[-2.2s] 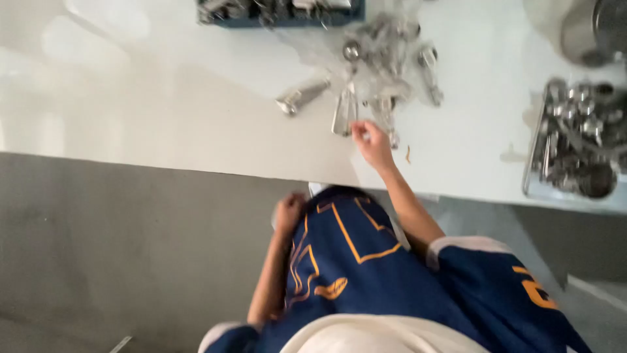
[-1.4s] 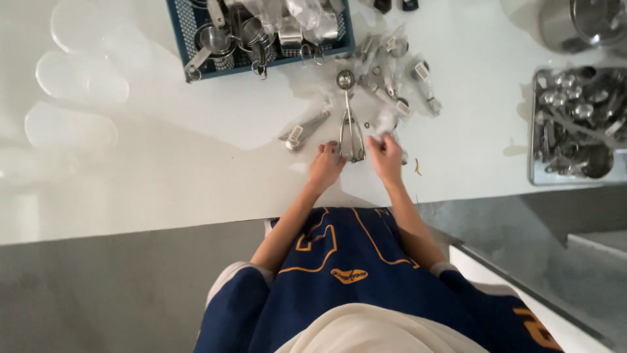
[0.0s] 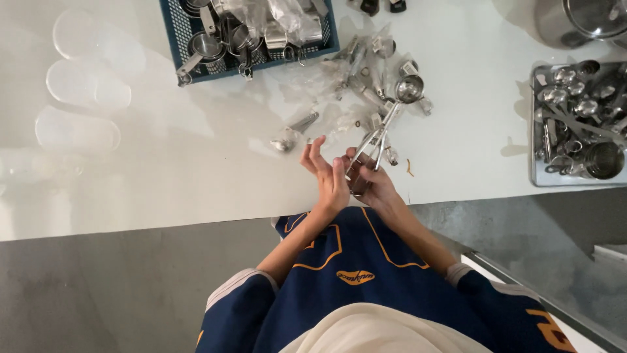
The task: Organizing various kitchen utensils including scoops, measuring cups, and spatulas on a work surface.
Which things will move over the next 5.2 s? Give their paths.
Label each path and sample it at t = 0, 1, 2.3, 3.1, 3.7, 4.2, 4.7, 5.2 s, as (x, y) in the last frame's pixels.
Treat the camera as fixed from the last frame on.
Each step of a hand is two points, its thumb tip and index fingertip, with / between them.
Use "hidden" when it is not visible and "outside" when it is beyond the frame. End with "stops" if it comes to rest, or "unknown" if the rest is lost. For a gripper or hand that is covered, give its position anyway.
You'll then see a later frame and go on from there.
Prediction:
steel ice cream scoop: (382, 132) (393, 132) (508, 117) (519, 127) stops
wrapped measuring spoon set: (369, 97) (369, 97) (369, 97) (371, 100) (390, 119) (372, 146) (479, 104) (492, 106)
left hand: (336, 158)/(322, 139) (317, 156)/(308, 141) (292, 154)/(301, 157) (325, 171)/(326, 162) (333, 162)/(330, 149) (363, 181)/(356, 179) (318, 168)/(322, 162) (307, 160)/(312, 156)
right hand: (362, 170)/(350, 151) (360, 164)/(361, 168) (497, 133)/(499, 134) (383, 116)/(390, 100) (413, 117)/(416, 124) (353, 168)/(351, 158) (468, 120)/(477, 117) (411, 99)/(410, 79)

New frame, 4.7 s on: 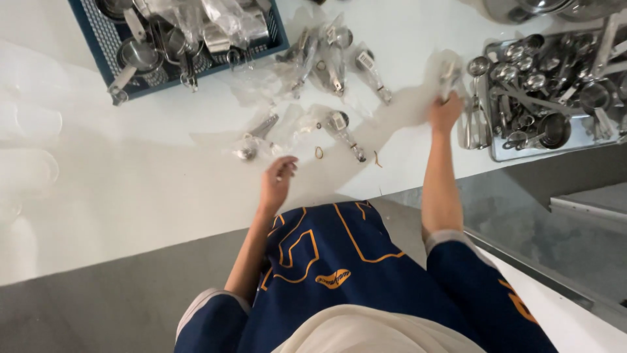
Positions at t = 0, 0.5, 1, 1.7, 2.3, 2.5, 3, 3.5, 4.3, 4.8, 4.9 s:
wrapped measuring spoon set: (372, 76) (381, 71) (448, 83) stops
wrapped measuring spoon set: (337, 56) (337, 56) (337, 56) (408, 45) (487, 85) (484, 80) stops
wrapped measuring spoon set: (346, 135) (346, 135) (346, 135) (346, 135) (346, 135) (349, 130) (438, 96) (464, 89) stops
wrapped measuring spoon set: hidden hidden hidden (335, 79) (335, 79) (335, 79) (335, 79) (339, 83) (345, 99) (358, 141) (364, 133)
wrapped measuring spoon set: (304, 57) (304, 57) (304, 57) (304, 57) (304, 57) (304, 57) (304, 57) (304, 57) (304, 57) (346, 104) (351, 103)
clear plastic wrapper: (299, 127) (299, 127) (299, 127) (299, 127) (299, 127) (299, 127) (299, 127) (299, 127) (311, 152) (288, 156) (288, 156)
left hand: (291, 167)/(296, 160) (279, 160)/(284, 155) (301, 171)/(292, 150) (312, 176)/(296, 145) (311, 176)/(297, 145) (309, 174)/(295, 146) (301, 171)/(296, 155) (299, 170)/(300, 163) (321, 147)/(315, 139) (351, 116)/(352, 124) (352, 124)/(354, 122)
right hand: (439, 98)/(448, 94) (380, 84)/(375, 63) (390, 84)/(395, 70) (402, 72)/(410, 43) (425, 90)/(450, 70) (340, 131)/(349, 106) (436, 107)/(435, 86) (343, 91)/(345, 73) (363, 113)/(359, 100) (361, 157)/(358, 145) (360, 150)/(359, 140)

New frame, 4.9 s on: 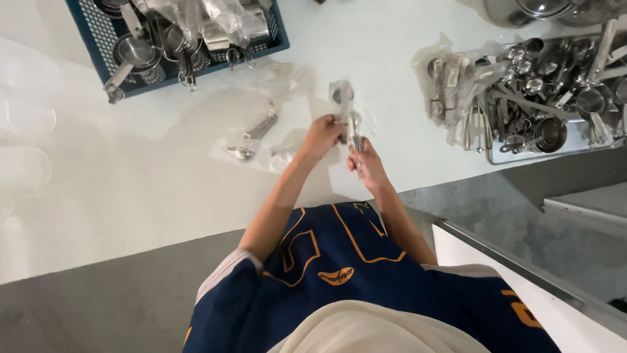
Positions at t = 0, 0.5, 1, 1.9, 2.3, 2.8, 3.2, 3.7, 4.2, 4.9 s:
wrapped measuring spoon set: (355, 135) (414, 94) (415, 97) (418, 103) stops
wrapped measuring spoon set: (342, 106) (410, 85) (434, 71) (432, 84) (431, 91) (431, 91) (431, 91) (431, 91) (431, 91) hidden
wrapped measuring spoon set: (254, 136) (254, 136) (251, 135) (422, 70) (439, 73) stops
clear plastic wrapper: (284, 155) (284, 155) (284, 155) (284, 155) (275, 153) (272, 136) (262, 150) (264, 140) (269, 136) (329, 127)
clear plastic wrapper: (266, 78) (266, 78) (266, 78) (266, 78) (263, 111) (271, 126) (264, 142) (267, 135) (277, 129) (337, 124)
narrow clear plastic sleeve: hidden hidden hidden (296, 122) (296, 122) (296, 122) (296, 122) (300, 115) (280, 144) (329, 135)
bunch of crumpled plastic packaging: (211, 18) hidden hidden hidden hidden hidden hidden hidden hidden outside
left hand: (343, 126)/(346, 124) (365, 142)/(365, 133) (259, 156)/(241, 138) (230, 149)/(226, 142) (281, 138)/(261, 104) (277, 136)/(276, 130) (274, 151)/(269, 144) (274, 140)/(271, 129) (284, 136)/(280, 126) outside
right hand: (352, 152)/(350, 143) (408, 108)/(415, 95) (431, 83)/(456, 59) (421, 94)/(434, 73) (366, 112)/(364, 88) (371, 116)/(366, 100) (348, 109)/(342, 105) (318, 109)/(319, 106) (294, 129)/(285, 117) (340, 120)/(334, 113)

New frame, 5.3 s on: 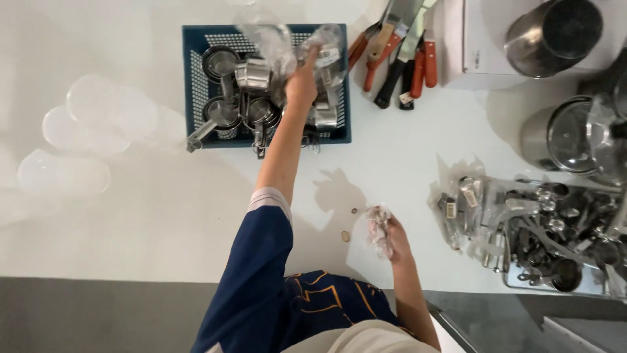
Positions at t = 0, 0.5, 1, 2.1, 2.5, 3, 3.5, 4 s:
clear plastic wrapper: (378, 230) (394, 216) hidden hidden hidden hidden hidden hidden
clear plastic wrapper: (378, 226) (394, 211) hidden hidden hidden hidden hidden hidden
narrow clear plastic sleeve: (380, 240) (396, 235) hidden hidden hidden hidden hidden hidden
bunch of crumpled plastic packaging: (292, 54) (293, 27) (394, 193) (406, 221) (407, 223) (445, 233) (448, 209) (435, 229)
clear plastic bag: hidden hidden (330, 69) (330, 69) (330, 69) (334, 54) (315, 47) (367, 85)
left hand: (304, 86)/(310, 47) (306, 31)/(309, 7) (391, 189)/(402, 164) (397, 218)/(400, 187) (403, 226)/(404, 192) (332, 68)/(329, 54) (348, 34)/(340, 36) (337, 89)/(340, 73)
right hand: (377, 220)/(374, 208) (396, 200)/(389, 194) (423, 178)/(412, 158) (418, 205)/(403, 186) (421, 216)/(405, 196) (452, 230)/(441, 215) (450, 208)/(437, 197) (430, 206)/(411, 184)

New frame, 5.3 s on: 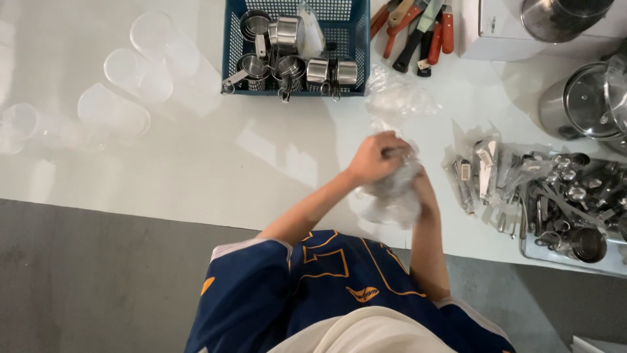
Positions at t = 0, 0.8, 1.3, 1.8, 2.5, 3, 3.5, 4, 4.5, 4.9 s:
bunch of crumpled plastic packaging: (392, 191) (380, 184) (358, 187) (405, 189) (400, 138) (400, 120) (389, 109) hidden hidden hidden
clear plastic bag: (394, 123) (365, 140) (368, 141) (400, 159) (409, 118) (410, 118) (402, 106) (389, 117) (353, 134) (319, 146)
brown rubber band: (402, 157) (402, 157) (402, 157) (402, 157) (402, 157) (402, 157) (402, 157) (402, 157) (402, 157) (386, 161)
twisted yellow rubber band: (427, 192) (427, 192) (427, 192) (427, 192) (427, 192) (427, 192) (427, 192) (427, 192) (403, 197) hidden
left hand: (403, 158)/(409, 151) (384, 153)/(393, 143) (373, 170)/(394, 140) (391, 180)/(394, 164) (429, 185)/(422, 171) (388, 149)/(401, 135) (407, 152)/(414, 134) (364, 111)/(368, 102) (309, 129)/(310, 117) (287, 142)/(285, 130)
right hand: (400, 168)/(398, 153) (393, 173)/(392, 158) (368, 185)/(382, 155) (418, 178)/(393, 159) (401, 152)/(393, 137) (407, 138)/(401, 127) (384, 140)/(412, 121) (420, 169)/(424, 146) (398, 199)/(396, 190) (367, 175)/(368, 166)

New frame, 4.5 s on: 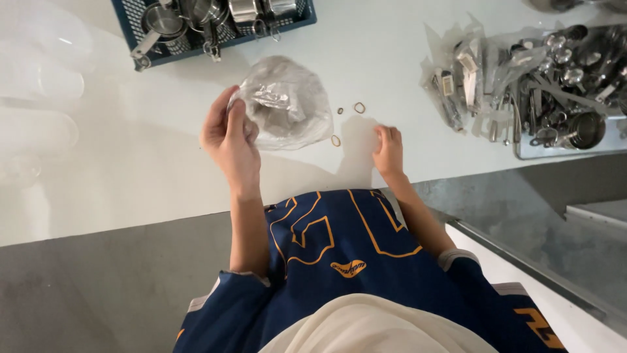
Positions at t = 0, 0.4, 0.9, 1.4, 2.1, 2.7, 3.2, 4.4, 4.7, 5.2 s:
clear plastic bag: (284, 103) (264, 120) (289, 120) (286, 121) (300, 113) (330, 111) (395, 100) outside stops
brown rubber band: (360, 108) (345, 116) hidden hidden hidden hidden hidden hidden hidden hidden
blue basket of measuring cups: (216, 22) (216, 22) (216, 22) (216, 22) (216, 22) (216, 22) (216, 22) (216, 22) (228, 56) (290, 72)
left hand: (239, 104)/(236, 89) (223, 124)/(215, 111) (249, 120)/(247, 108) (245, 122)/(243, 111) (260, 116)/(259, 102) (354, 149)/(366, 138) (358, 97)/(366, 89) (255, 94)/(264, 89) (244, 75)/(249, 73) (261, 133)/(265, 131)
right hand: (381, 139)/(376, 130) (341, 122)/(339, 112) (337, 147)/(333, 143) (321, 138)/(320, 128) (336, 102)/(334, 101) (322, 138)/(310, 120) (372, 158)/(391, 122) (360, 59)/(349, 59) (358, 51)/(345, 44) (387, 113)/(381, 108)

